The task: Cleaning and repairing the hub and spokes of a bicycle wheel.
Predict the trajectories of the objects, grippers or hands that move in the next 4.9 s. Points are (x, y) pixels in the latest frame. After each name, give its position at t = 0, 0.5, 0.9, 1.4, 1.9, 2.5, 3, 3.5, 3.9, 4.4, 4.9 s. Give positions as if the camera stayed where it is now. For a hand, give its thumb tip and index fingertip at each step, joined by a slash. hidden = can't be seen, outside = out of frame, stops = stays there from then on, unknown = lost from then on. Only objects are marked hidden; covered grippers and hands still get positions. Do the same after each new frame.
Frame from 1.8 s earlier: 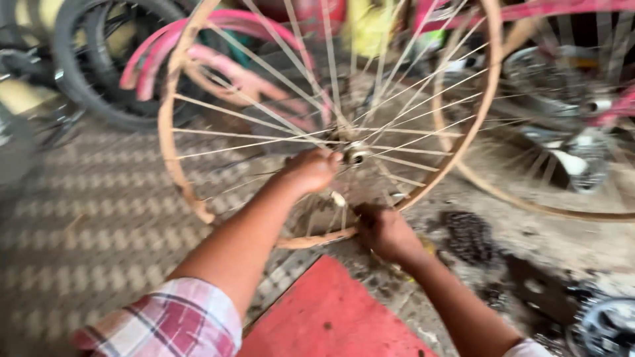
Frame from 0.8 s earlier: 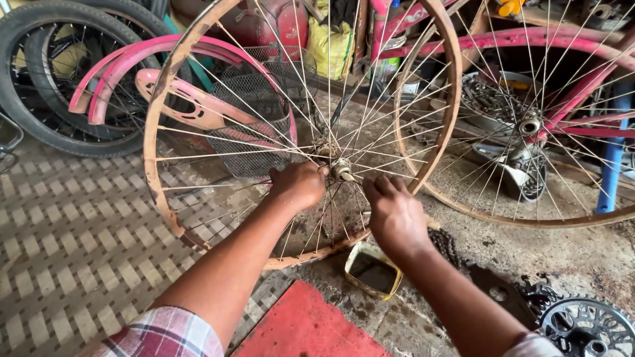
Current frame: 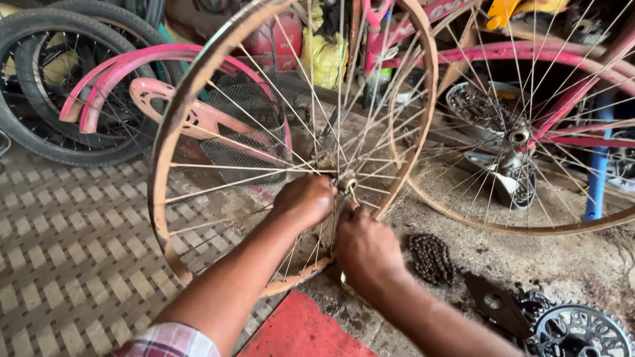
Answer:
rusty spoked bicycle wheel with sprocket: (323, 165) (323, 158) (325, 160) (322, 158) (328, 159) (336, 156) (337, 158) (322, 158) (323, 163) stops
dirty white toothbrush: (353, 208) (386, 168) (386, 186) (384, 184) (376, 187) (388, 202) (388, 181) (368, 211) (386, 217) (392, 280) (377, 279)
left hand: (325, 198)/(320, 203) (316, 197)/(322, 198) (320, 195)/(323, 204) (316, 195)/(318, 201) (325, 196)/(326, 201) (330, 193)/(337, 199) (333, 194)/(338, 197) (320, 193)/(322, 202) stops
right hand: (364, 236)/(365, 219) (388, 178)/(394, 179) (388, 188)/(388, 191) (384, 190)/(383, 194) (383, 204)/(373, 197) (393, 210)/(393, 210) (398, 192)/(408, 197) (368, 223)/(363, 234) (395, 223)/(388, 234) (399, 284)/(403, 278) (390, 282)/(392, 278)

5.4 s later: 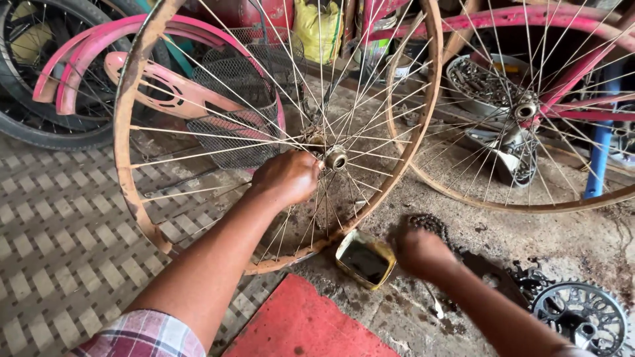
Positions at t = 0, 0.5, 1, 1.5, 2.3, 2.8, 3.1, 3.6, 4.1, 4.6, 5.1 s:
rusty spoked bicycle wheel with sprocket: (314, 139) (316, 140) (322, 142) (320, 138) (317, 142) (326, 142) (321, 142) (319, 141) (322, 136) (307, 126) (305, 134)
dirty white toothbrush: (397, 240) (390, 258) (384, 227) (361, 187) (366, 177) (381, 173) (379, 175) (377, 171) (401, 172) (417, 186) (401, 269)
left hand: (314, 168)/(307, 181) (320, 168)/(315, 178) (321, 171)/(314, 184) (317, 172)/(312, 184) (303, 175)/(312, 184) (314, 179)/(313, 188) (312, 180)/(317, 184) (313, 176)/(317, 184) (312, 177)/(317, 179) (198, 16)/outside (214, 19)/outside
right hand: (398, 245)/(395, 245) (397, 258)/(386, 248) (390, 237)/(386, 231) (364, 201)/(363, 192) (357, 183)/(358, 187) (395, 169)/(393, 170) (376, 193)/(372, 183) (385, 178)/(382, 178) (399, 174)/(403, 180) (408, 188)/(406, 186) (403, 286)/(395, 266)

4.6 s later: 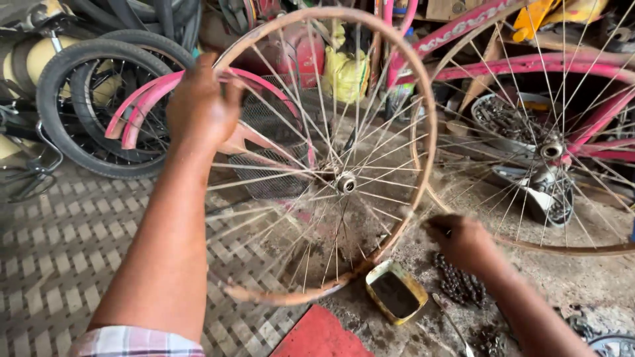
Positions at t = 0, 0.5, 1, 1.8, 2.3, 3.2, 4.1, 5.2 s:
rusty spoked bicycle wheel with sprocket: (329, 171) (328, 179) (321, 188) (431, 165) (451, 187) (394, 194) (383, 197) (373, 194)
dirty white toothbrush: (437, 228) (423, 312) (470, 254) outside outside (452, 177) (422, 195) (423, 199)
left hand: (242, 83)/(212, 59) (255, 86)/(244, 59) (317, 87)/(299, 35) (555, 40)/(508, 12) (574, 54)/(545, 15) (372, 57)/(373, 18) (348, 75)/(353, 34) (314, 68)/(312, 37)
right hand: (427, 230)/(426, 227) (426, 332)/(418, 310) (465, 265)/(460, 255) outside outside (457, 194)/(446, 185) (429, 202)/(414, 203) (423, 204)/(400, 199)

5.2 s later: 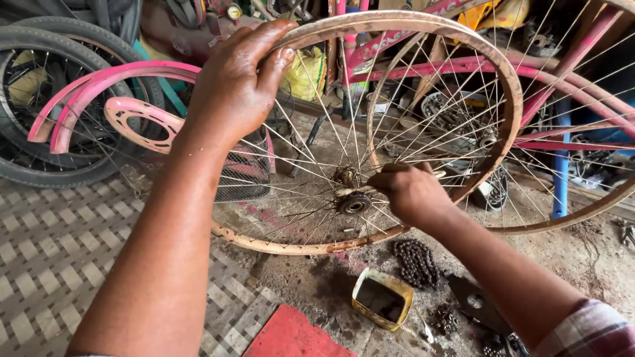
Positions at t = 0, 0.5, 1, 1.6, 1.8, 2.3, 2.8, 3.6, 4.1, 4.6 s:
rusty spoked bicycle wheel with sprocket: (349, 177) (352, 176) (352, 174) (373, 167) (379, 168) (388, 171) (384, 177) (388, 174) (400, 175) (403, 179)
dirty white toothbrush: (392, 183) (398, 176) (408, 188) (381, 152) (410, 164) (433, 171) (429, 175) (438, 240) (434, 259) (436, 184)
left hand: (290, 53)/(287, 21) (295, 51)/(292, 19) (290, 56)/(279, 38) (325, 45)/(304, 31) (305, 53)/(294, 51) (319, 59)/(309, 52) (315, 66)/(304, 53) (328, 54)/(340, 19) (341, 60)/(356, 22) (346, 63)/(362, 26)
right hand: (392, 188)/(370, 184) (415, 179)/(394, 175) (405, 197)/(398, 194) (390, 154)/(385, 146) (409, 158)/(404, 149) (433, 175)/(434, 174) (433, 180)/(431, 179) (434, 244)/(424, 242) (430, 261)/(407, 256) (442, 188)/(436, 190)

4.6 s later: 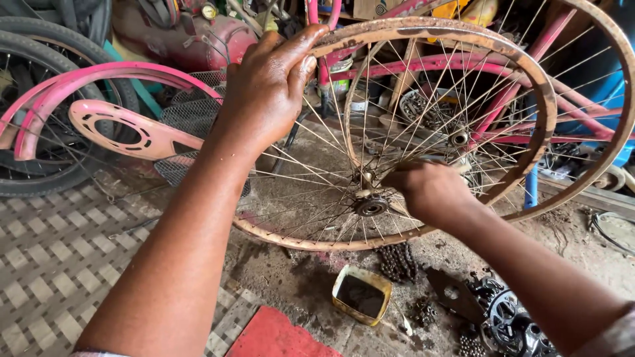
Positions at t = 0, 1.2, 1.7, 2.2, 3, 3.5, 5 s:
dirty white toothbrush: (407, 182) (435, 153) (423, 163) (437, 183) (429, 187) (442, 197) (425, 180)
left hand: (308, 63)/(321, 26) (295, 76)/(280, 30) (316, 51)/(331, 14) (309, 52)/(323, 10) (305, 55)/(324, 11) (317, 53)/(333, 12) (318, 52)/(321, 14)
right hand: (412, 186)/(407, 189) (436, 158)/(428, 154) (417, 157)/(406, 157) (429, 181)/(416, 178) (419, 191)/(414, 184) (441, 202)/(437, 199) (419, 180)/(412, 173)

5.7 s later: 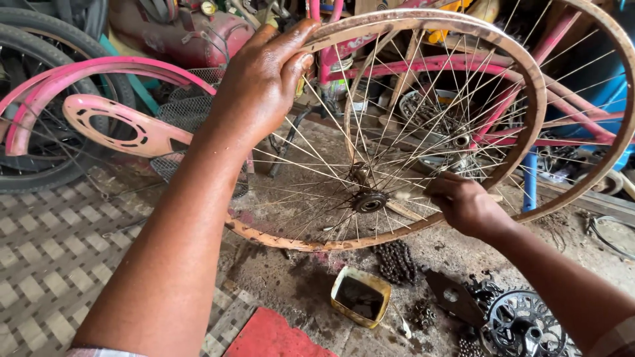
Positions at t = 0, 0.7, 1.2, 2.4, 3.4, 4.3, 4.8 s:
rusty spoked bicycle wheel with sprocket: (364, 175) (370, 172) (351, 181) (340, 181) (324, 179) (293, 181) (266, 173)
dirty white toothbrush: (437, 195) (439, 184) (389, 166) (377, 191) (397, 182) (342, 216) (297, 204)
left hand: (308, 58)/(311, 19) (312, 61)/(309, 24) (346, 41)/outside (305, 42)/(300, 19) (266, 41)/(259, 9) (202, 38)/(193, 23) (133, 55)/(131, 48)
right hand: (427, 193)/(424, 192) (438, 178)/(433, 181) (392, 171)/(391, 170) (390, 186)/(381, 189) (392, 184)/(382, 184) (340, 219)/(341, 208) (297, 210)/(300, 196)

